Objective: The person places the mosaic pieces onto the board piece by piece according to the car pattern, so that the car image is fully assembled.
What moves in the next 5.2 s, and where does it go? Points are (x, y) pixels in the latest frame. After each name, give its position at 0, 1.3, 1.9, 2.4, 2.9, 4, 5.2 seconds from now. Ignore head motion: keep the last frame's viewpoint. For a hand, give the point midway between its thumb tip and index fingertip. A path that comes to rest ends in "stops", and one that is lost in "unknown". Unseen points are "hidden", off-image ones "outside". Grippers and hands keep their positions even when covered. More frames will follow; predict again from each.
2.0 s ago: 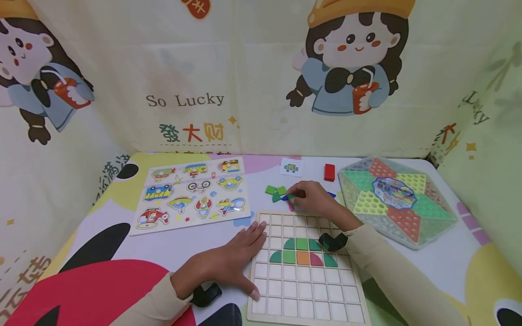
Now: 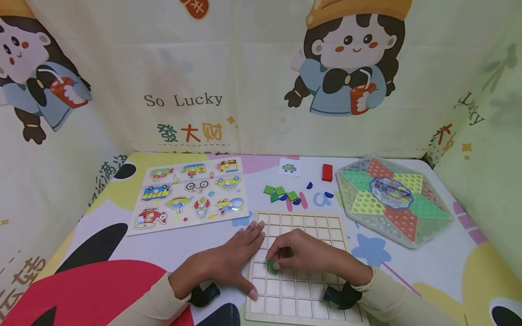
light green square tile: (293, 196) (293, 196) (293, 196) (293, 196) (293, 196) (293, 196) (287, 220)
right hand: (271, 268) (274, 267) (285, 231) (296, 196) (295, 191) (292, 198) (287, 220)

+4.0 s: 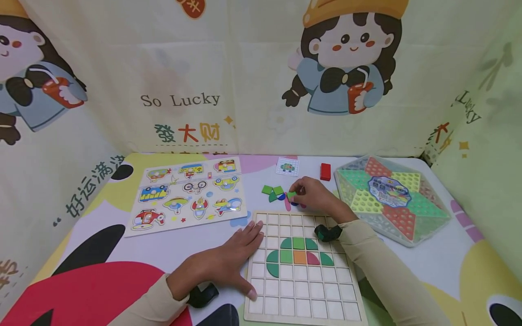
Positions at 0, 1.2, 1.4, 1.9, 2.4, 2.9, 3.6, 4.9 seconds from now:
light green square tile: (291, 196) (285, 219) (285, 226) (285, 254) (285, 269) stops
right hand: (290, 198) (286, 220) (284, 230) (283, 254) (283, 270) (281, 272) (280, 263) (273, 200)

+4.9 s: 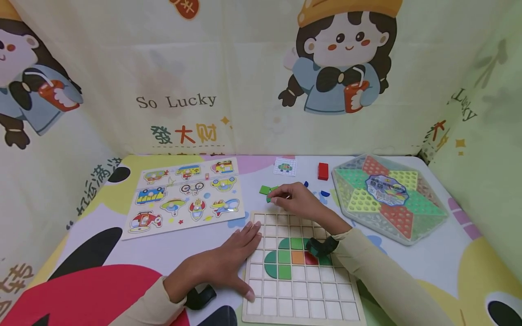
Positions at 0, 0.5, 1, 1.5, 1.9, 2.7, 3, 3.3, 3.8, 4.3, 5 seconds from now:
light green square tile: (274, 190) (274, 190) (274, 190) (274, 190) (276, 192) (277, 192) (278, 194) (281, 199) (286, 213) (289, 228) (297, 254)
right hand: (270, 200) (277, 189) (276, 186) (272, 190) (273, 193) (278, 189) (278, 191) (281, 197) (284, 211) (288, 227) (297, 254)

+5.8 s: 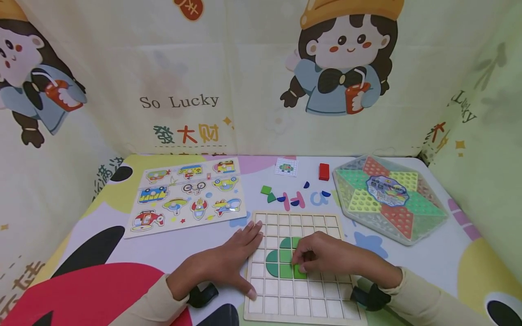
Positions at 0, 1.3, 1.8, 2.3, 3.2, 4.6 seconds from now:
right hand: (297, 273) (283, 236) (279, 204) (273, 189) (263, 189) (271, 192)

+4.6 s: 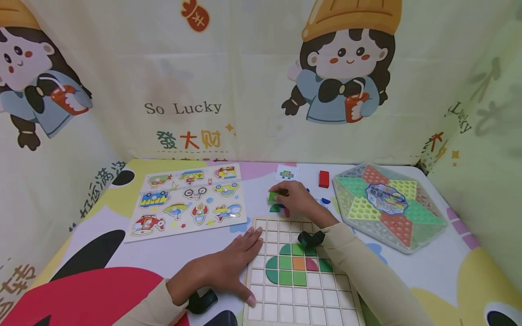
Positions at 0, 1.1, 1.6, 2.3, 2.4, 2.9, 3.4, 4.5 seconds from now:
light green square tile: (273, 197) (286, 230) (296, 247) (314, 269) (314, 272) (313, 277) stops
right hand: (271, 197) (285, 231) (294, 248) (312, 272) (312, 273) (310, 277) (311, 279) (292, 245)

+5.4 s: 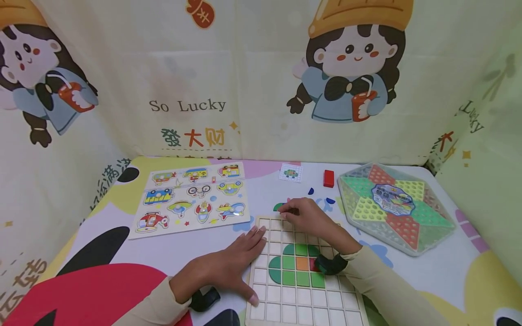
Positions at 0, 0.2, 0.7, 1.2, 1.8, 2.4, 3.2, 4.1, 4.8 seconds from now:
dark green quarter-circle tile: (278, 207) (278, 207) (277, 207) (277, 210) (278, 212) (292, 211) (308, 218) (318, 251) (323, 274)
right hand: (280, 216) (280, 212) (278, 207) (276, 212) (278, 216) (291, 214) (307, 221) (319, 255) (323, 276)

